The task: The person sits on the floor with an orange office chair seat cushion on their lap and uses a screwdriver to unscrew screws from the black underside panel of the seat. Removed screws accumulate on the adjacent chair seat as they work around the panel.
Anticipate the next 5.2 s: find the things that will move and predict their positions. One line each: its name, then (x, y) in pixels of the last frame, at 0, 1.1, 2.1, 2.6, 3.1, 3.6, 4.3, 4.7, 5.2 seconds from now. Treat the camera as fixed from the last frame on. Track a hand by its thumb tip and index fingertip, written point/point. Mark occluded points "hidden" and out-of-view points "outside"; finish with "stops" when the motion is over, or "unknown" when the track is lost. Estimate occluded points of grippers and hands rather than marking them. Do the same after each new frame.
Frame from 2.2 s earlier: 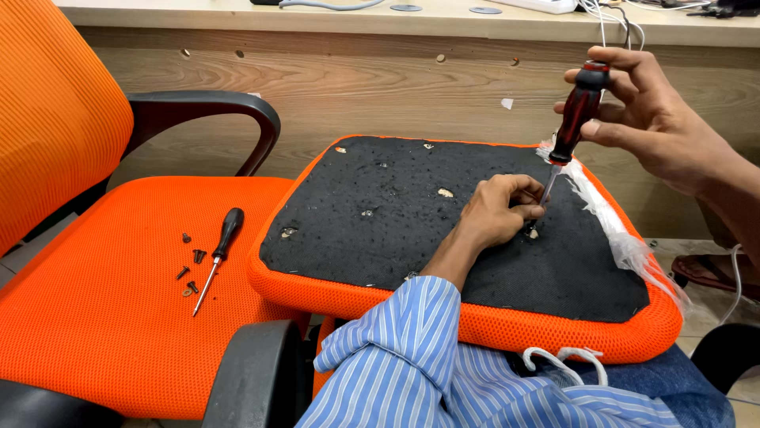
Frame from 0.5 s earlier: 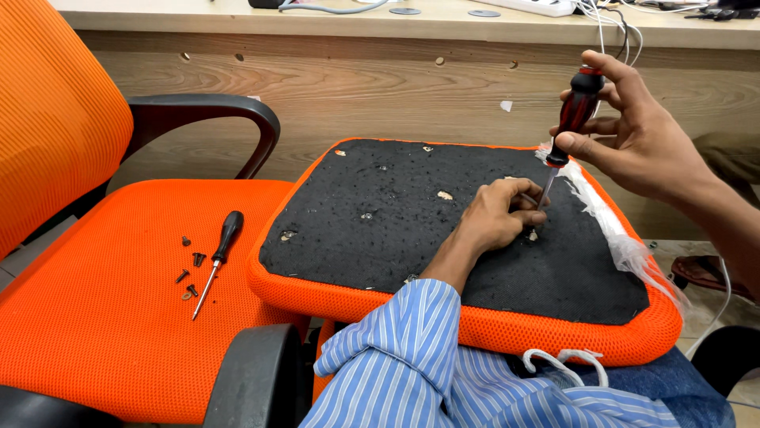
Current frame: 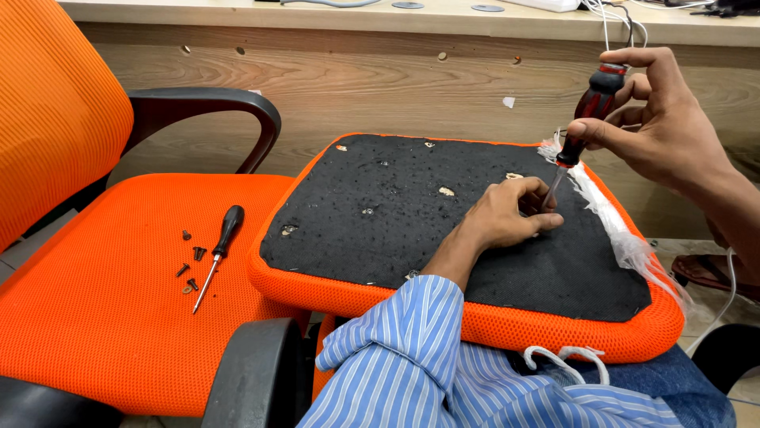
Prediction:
left hand: (554, 223)/(547, 208) (547, 228)/(547, 207) (537, 216)/(552, 194) (542, 221)/(545, 203) (546, 230)/(542, 206) (537, 218)/(553, 195) (542, 218)/(550, 197) (544, 227)/(543, 199) (543, 220)/(546, 190)
right hand: (579, 132)/(609, 63) (585, 132)/(611, 63) (582, 131)/(600, 66) (591, 133)/(596, 68) (583, 130)/(618, 70) (588, 115)/(601, 61) (582, 128)/(587, 64) (586, 130)/(612, 71) (591, 115)/(603, 69)

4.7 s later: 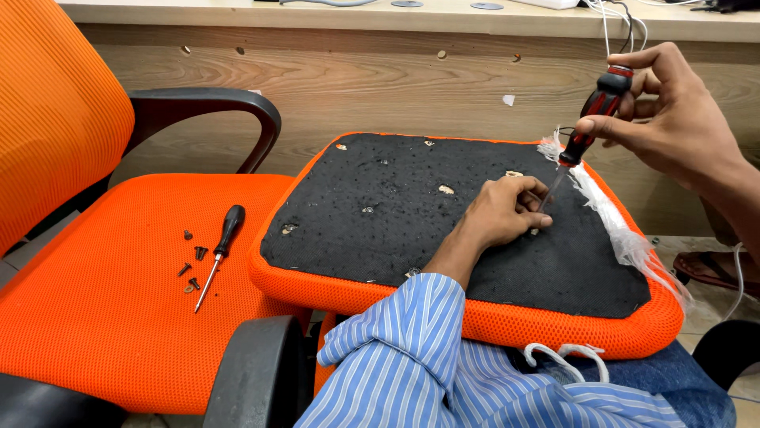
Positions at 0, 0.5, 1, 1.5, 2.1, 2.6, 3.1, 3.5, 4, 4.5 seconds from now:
red and black screwdriver: (583, 137) (574, 137) (577, 136) (578, 140) (579, 138) (565, 133) (582, 140) stops
left hand: (546, 225)/(545, 197) (545, 218)/(548, 188) (539, 216)/(553, 189) (549, 228)/(547, 191) (549, 222)/(553, 188) (531, 218)/(553, 192) (544, 225)/(545, 196) (542, 219)/(555, 194) stops
right hand: (588, 128)/(614, 69) (593, 112)/(605, 67) (597, 129)/(600, 64) (578, 143)/(613, 69) (595, 124)/(602, 66) (584, 127)/(598, 66) (585, 122)/(619, 72) (584, 139)/(607, 75) (577, 139)/(606, 73) (577, 141)/(607, 75)

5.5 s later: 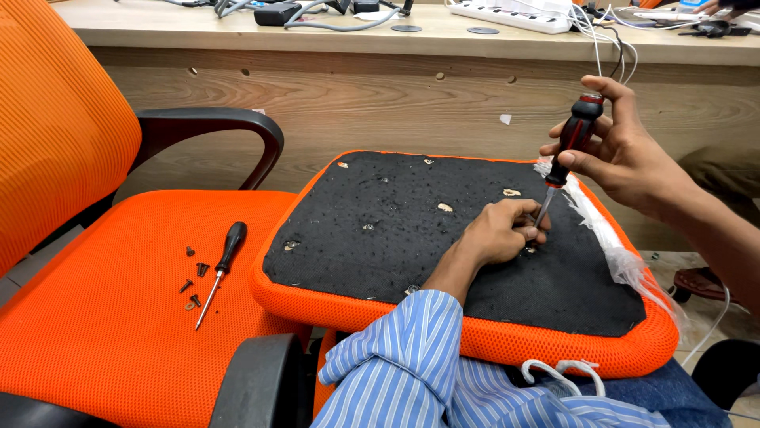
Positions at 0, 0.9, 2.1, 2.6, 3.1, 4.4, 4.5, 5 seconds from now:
red and black screwdriver: (565, 158) (566, 157) (570, 159) (566, 158) (569, 163) (580, 163) stops
right hand: (564, 158)/(586, 87) (557, 158)/(586, 92) (568, 155)/(595, 95) (565, 157)/(584, 85) (567, 168)/(582, 102) (569, 141)/(605, 105) (569, 138)/(599, 109) (570, 134)/(599, 106)

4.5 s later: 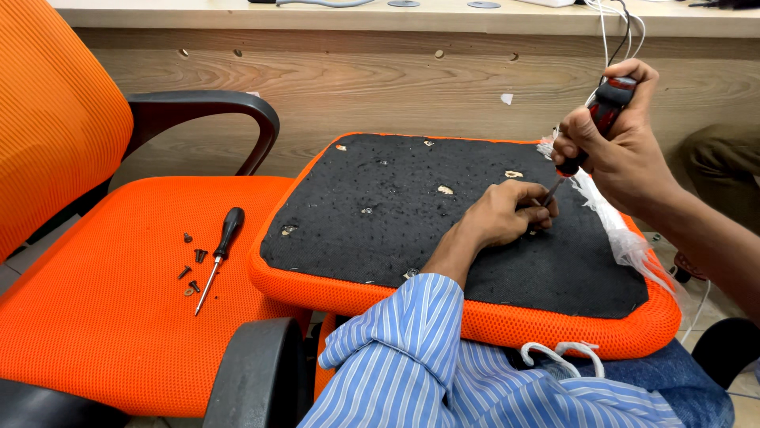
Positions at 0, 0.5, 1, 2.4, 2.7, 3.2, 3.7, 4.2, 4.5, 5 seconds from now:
red and black screwdriver: (583, 145) (584, 144) (588, 143) (599, 137) (597, 140) (584, 141) stops
left hand: (547, 212)/(553, 212) (548, 212)/(554, 211) (551, 214)/(556, 210) (554, 233)/(563, 209) stops
right hand: (572, 118)/(605, 87) (574, 113)/(604, 83) (579, 115)/(613, 80) (620, 107)/(628, 73) (611, 108)/(640, 57) (583, 131)/(612, 63) (596, 122)/(602, 66) (601, 113)/(597, 63) (628, 100)/(607, 67) (631, 94)/(604, 68)

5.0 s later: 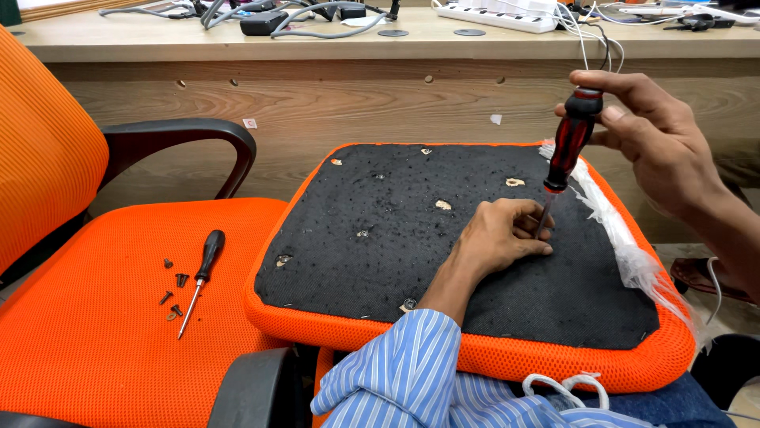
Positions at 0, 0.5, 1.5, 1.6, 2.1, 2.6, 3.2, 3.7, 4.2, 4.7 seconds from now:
right hand: (613, 112)/(585, 87) (608, 111)/(589, 84) (567, 149)/(584, 87) (564, 151)/(584, 86) (560, 153)/(583, 83) (569, 143)/(580, 84) (577, 135)/(585, 81) (573, 134)/(587, 84) (573, 134)/(587, 84) (577, 127)/(601, 85)

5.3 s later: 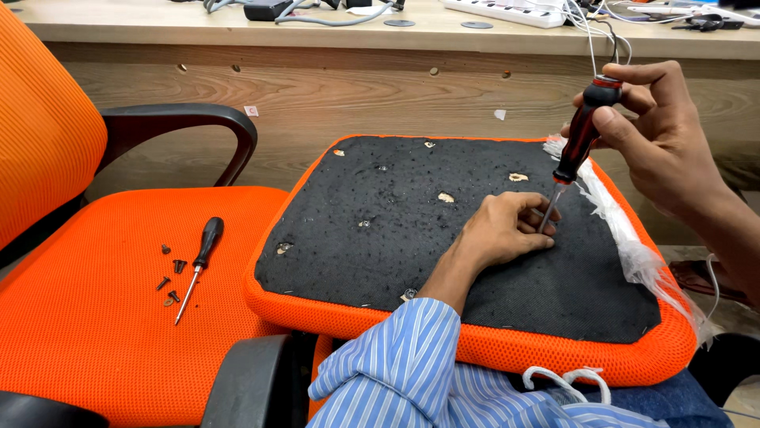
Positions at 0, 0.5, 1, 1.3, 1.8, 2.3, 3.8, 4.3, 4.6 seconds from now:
right hand: (598, 117)/(610, 75) (585, 128)/(616, 82) (586, 132)/(604, 76) (580, 137)/(590, 77) (572, 143)/(593, 76) (582, 140)/(611, 75) (591, 127)/(597, 78) (581, 148)/(582, 75) (586, 135)/(587, 69)

